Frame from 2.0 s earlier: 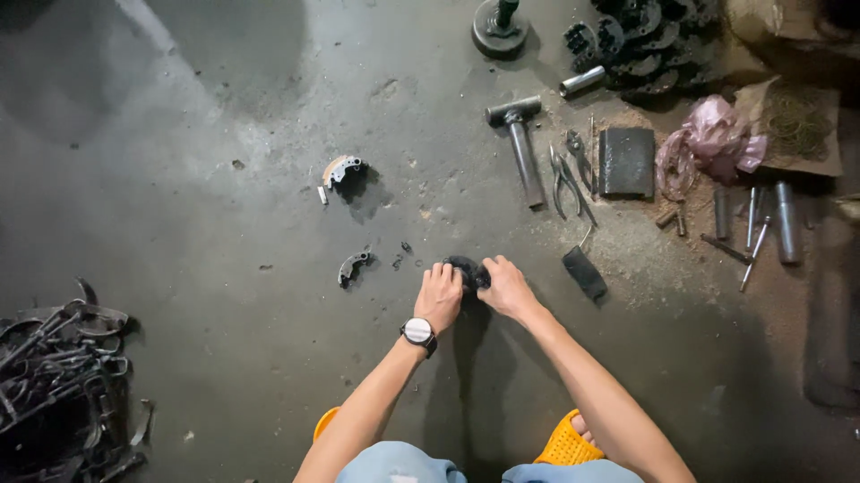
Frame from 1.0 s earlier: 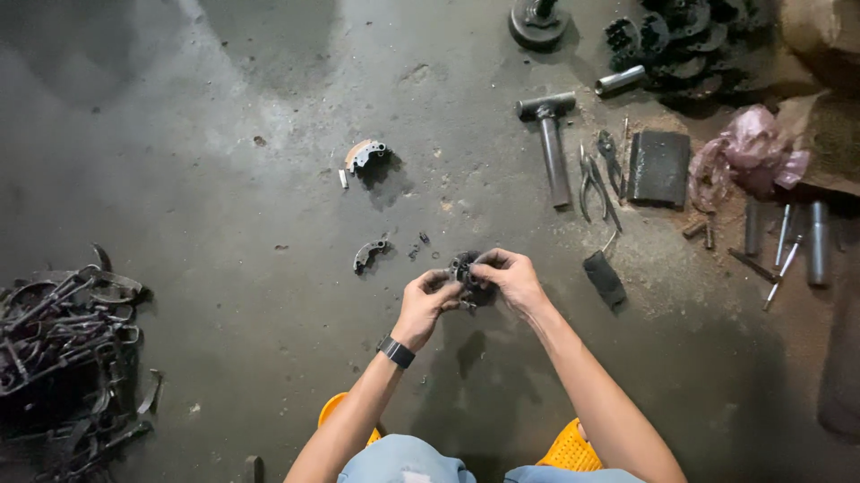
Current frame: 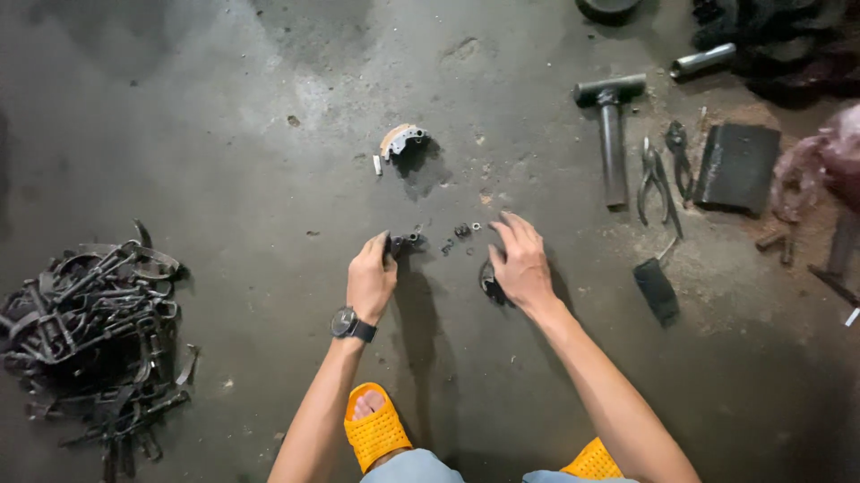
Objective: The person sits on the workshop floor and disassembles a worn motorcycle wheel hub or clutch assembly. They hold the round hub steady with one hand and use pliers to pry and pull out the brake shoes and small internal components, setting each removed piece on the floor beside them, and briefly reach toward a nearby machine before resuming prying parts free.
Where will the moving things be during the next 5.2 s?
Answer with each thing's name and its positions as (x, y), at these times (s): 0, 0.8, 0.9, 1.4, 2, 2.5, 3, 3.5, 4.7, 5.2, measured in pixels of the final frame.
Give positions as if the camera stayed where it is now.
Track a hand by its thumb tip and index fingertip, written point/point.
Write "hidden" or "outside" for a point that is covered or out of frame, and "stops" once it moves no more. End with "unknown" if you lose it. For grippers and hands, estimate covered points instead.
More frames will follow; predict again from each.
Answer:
round black clutch hub plate: (494, 282) (495, 265) (499, 259) (496, 255) (488, 259) (476, 277) (476, 277) (476, 277) (508, 270) (506, 263)
worn dark curved clutch shoe: (403, 243) (383, 237) (383, 237) (383, 237) (383, 237) (383, 237) (383, 237) hidden hidden hidden
worn dark curved clutch shoe: hidden hidden hidden (506, 252) (514, 260) (511, 258) (474, 258) (392, 243) (387, 256) (387, 256)
left hand: (388, 255)/(384, 232) (481, 284)/(487, 273) (477, 268)/(487, 254) (482, 275)/(488, 257) (488, 274)/(487, 257) (523, 285)/(506, 253) (479, 262)/(470, 256) (383, 253)/(374, 230) (492, 282)/(493, 273) (500, 277)/(510, 254)
right hand: (492, 249)/(495, 223) (524, 250)/(528, 237) (516, 251)/(524, 234) (505, 245)/(525, 228) (515, 274)/(520, 250) (523, 255)/(526, 244) (496, 262)/(498, 259) (500, 241)/(503, 216) (509, 298)/(510, 288) (514, 286)/(521, 271)

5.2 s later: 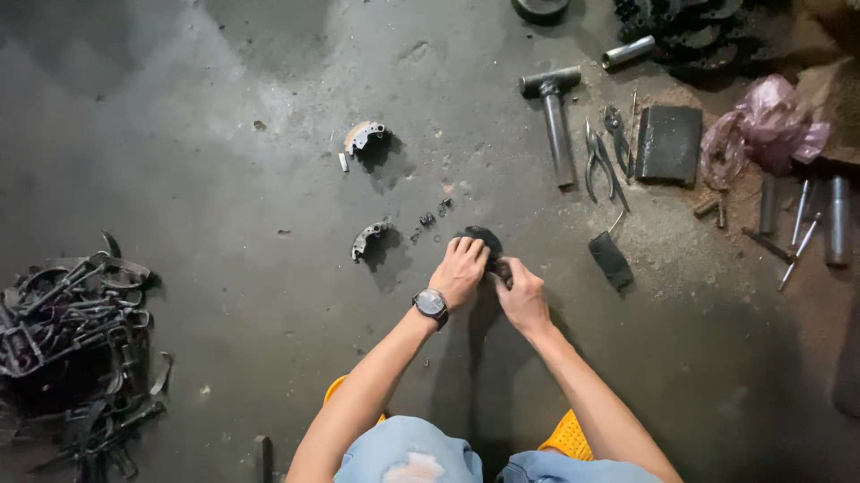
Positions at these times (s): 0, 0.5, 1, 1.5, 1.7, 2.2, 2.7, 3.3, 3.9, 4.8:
round black clutch hub plate: (477, 250) (474, 253) (478, 258) (474, 285) (474, 285) (461, 261) (477, 264) (483, 263) stops
silver clutch shoe with tan lining: (363, 134) (363, 134) (363, 134) (364, 164) (402, 192) (524, 283) (524, 291) (510, 287) (487, 307) (491, 310)
silver clutch shoe with tan lining: hidden hidden hidden hidden (357, 152) (357, 152) (357, 152) (357, 152) (407, 176) (544, 302)
left hand: (477, 270)/(485, 247) (477, 272)/(481, 257) (475, 271)/(476, 257) (364, 183)/(353, 165) (406, 208)/(406, 213) (470, 266)/(459, 271) (475, 274)/(473, 263) (475, 274)/(478, 266) (421, 197)/(424, 174) (482, 269)/(479, 262)
right hand: (491, 278)/(498, 263) (494, 279)/(501, 274) (494, 268)/(502, 264) (496, 292)/(501, 277) (508, 276)/(503, 263) (539, 286)/(541, 275) (521, 303)/(526, 275) (503, 301)/(508, 268) (501, 314)/(503, 285) (555, 282)/(549, 278)

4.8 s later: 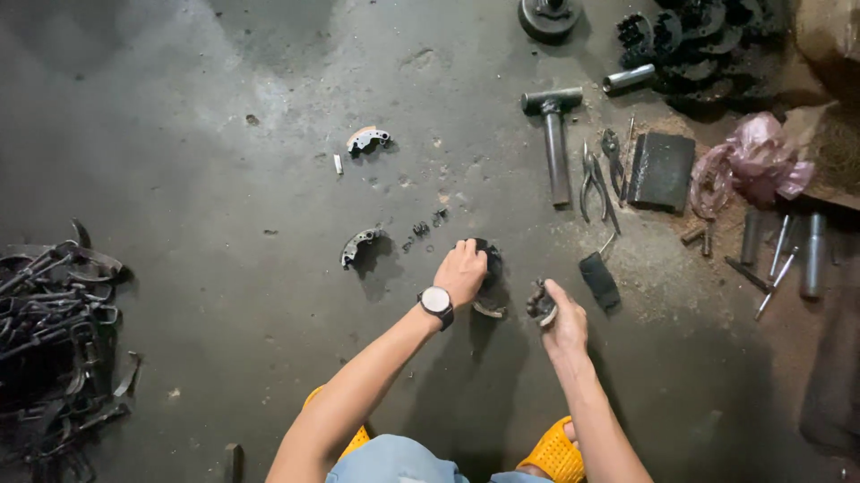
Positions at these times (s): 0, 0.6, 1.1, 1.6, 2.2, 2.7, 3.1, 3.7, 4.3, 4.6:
round black clutch hub plate: (484, 263) (486, 280) hidden hidden (473, 292) (473, 292) (474, 283) (480, 286) stops
silver clutch shoe with tan lining: (489, 309) hidden hidden hidden (451, 331) (451, 331) (508, 316) (482, 336) stops
silver clutch shoe with tan lining: (542, 303) (497, 320) hidden hidden (474, 327) (517, 291) (486, 280) (447, 266) stops
silver clutch shoe with tan lining: (367, 138) (367, 138) (367, 138) (367, 138) (394, 159) (468, 240) (533, 289) (511, 295) (510, 295) (525, 287)
left hand: (479, 267)/(476, 261) (467, 284)/(463, 281) (387, 271)/(383, 266) (386, 263)/(382, 256) (391, 173)/(386, 149) (484, 250)/(471, 253) (467, 295)/(467, 287) stops
right hand: (550, 285)/(544, 281) (497, 309)/(504, 287) unknown

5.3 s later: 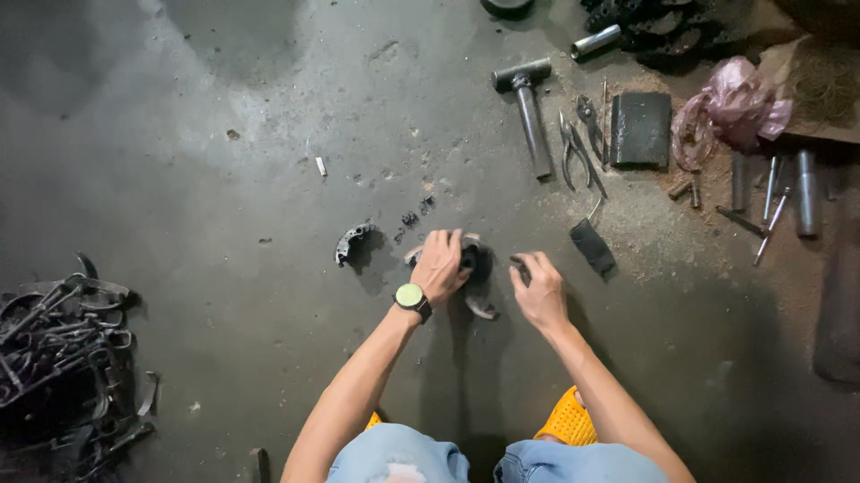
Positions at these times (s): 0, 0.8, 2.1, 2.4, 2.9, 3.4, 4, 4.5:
silver clutch shoe with tan lining: (481, 307) (500, 273) (467, 235) (446, 228) (449, 232) (451, 237) (451, 233) hidden
silver clutch shoe with tan lining: (414, 255) hidden (482, 298) (488, 274) (493, 247) (489, 248) (488, 242) (479, 245)
silver clutch shoe with tan lining: (468, 239) hidden hidden (457, 275) (464, 279) (465, 285) (466, 277) (479, 283)
left hand: (464, 276)/(461, 232) (455, 266)/(451, 223) (457, 279)/(469, 233) (458, 286)/(442, 222) (456, 287)/(446, 229) (456, 292)/(452, 233) (457, 287)/(456, 224) (476, 300)/(471, 226)
right hand: (513, 269)/(517, 256) (509, 278)/(507, 258) (486, 292)/(496, 271) (493, 294)/(492, 261) (502, 246)/(507, 232) (493, 246)/(487, 234) (505, 245)/(496, 228) (528, 238)/(524, 223)

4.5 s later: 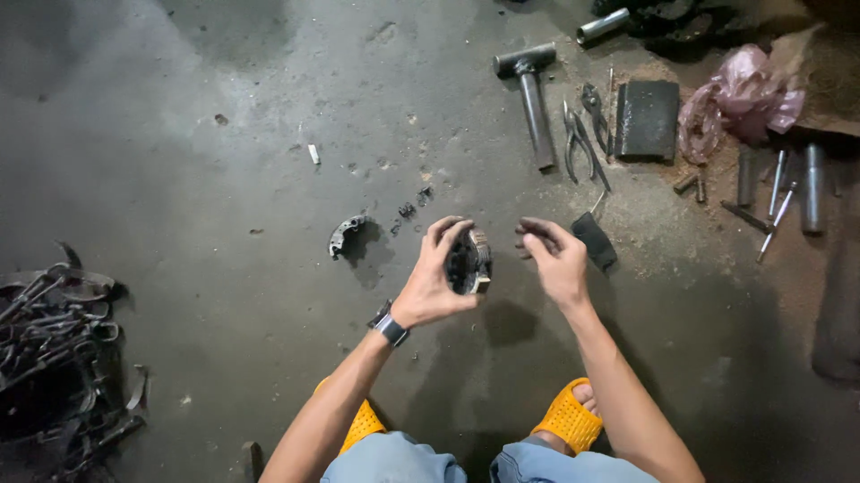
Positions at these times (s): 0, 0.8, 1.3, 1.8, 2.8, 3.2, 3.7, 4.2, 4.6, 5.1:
round black clutch hub plate: (466, 262) (464, 287) (477, 294) (475, 288) (433, 265) (461, 257) (469, 264) stops
silver clutch shoe with tan lining: (480, 246) (469, 261) (485, 270) (479, 267) (443, 240) (465, 244) (492, 248) stops
silver clutch shoe with tan lining: (480, 283) (474, 314) (488, 319) (482, 312) (445, 283) (458, 286) (473, 289) stops
left hand: (477, 300)/(472, 226) (478, 333)/(463, 239) (484, 344)/(480, 249) (482, 339)/(475, 244) (427, 267)/(441, 236) (475, 285)/(487, 242) (423, 294)/(416, 267) (422, 237)/(418, 221) (413, 222)/(408, 209) (416, 224)/(413, 211)
right hand: (529, 238)/(524, 223) (498, 315)/(501, 236) (486, 335)/(488, 243) (484, 327)/(488, 238) (541, 249)/(533, 231) (527, 225)/(525, 210) (446, 214)/(443, 204) (442, 217)/(442, 204) (440, 216)/(444, 202) (442, 203)/(450, 192)

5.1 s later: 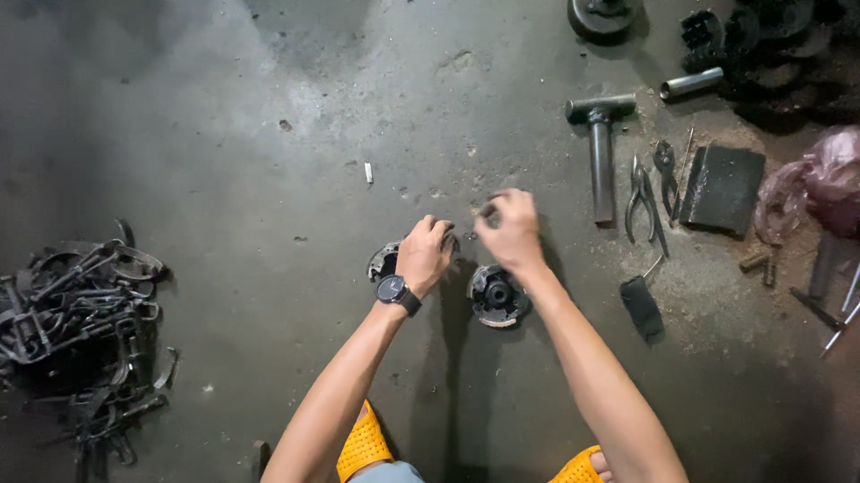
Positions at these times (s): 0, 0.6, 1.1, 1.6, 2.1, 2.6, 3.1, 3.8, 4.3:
dark combination pliers: (668, 173) (668, 173) (668, 173) (668, 173) (668, 173) (668, 173) (668, 173) (668, 173) (675, 153)
left hand: (451, 240)/(449, 227) (469, 233)/(470, 216) (448, 265)/(450, 259) (477, 301)/(481, 291) (472, 317)/(477, 308) (454, 289)/(448, 271) (436, 279)/(432, 266) (438, 263)/(437, 255) (457, 271)/(458, 263)
right hand: (480, 223)/(490, 213) (504, 266)/(509, 256) (501, 258)/(507, 253) (508, 250)/(512, 238) (469, 257)/(473, 249) (526, 296)/(529, 285) (528, 295)/(535, 284) (660, 204)/(668, 201) (649, 157)/(675, 146)

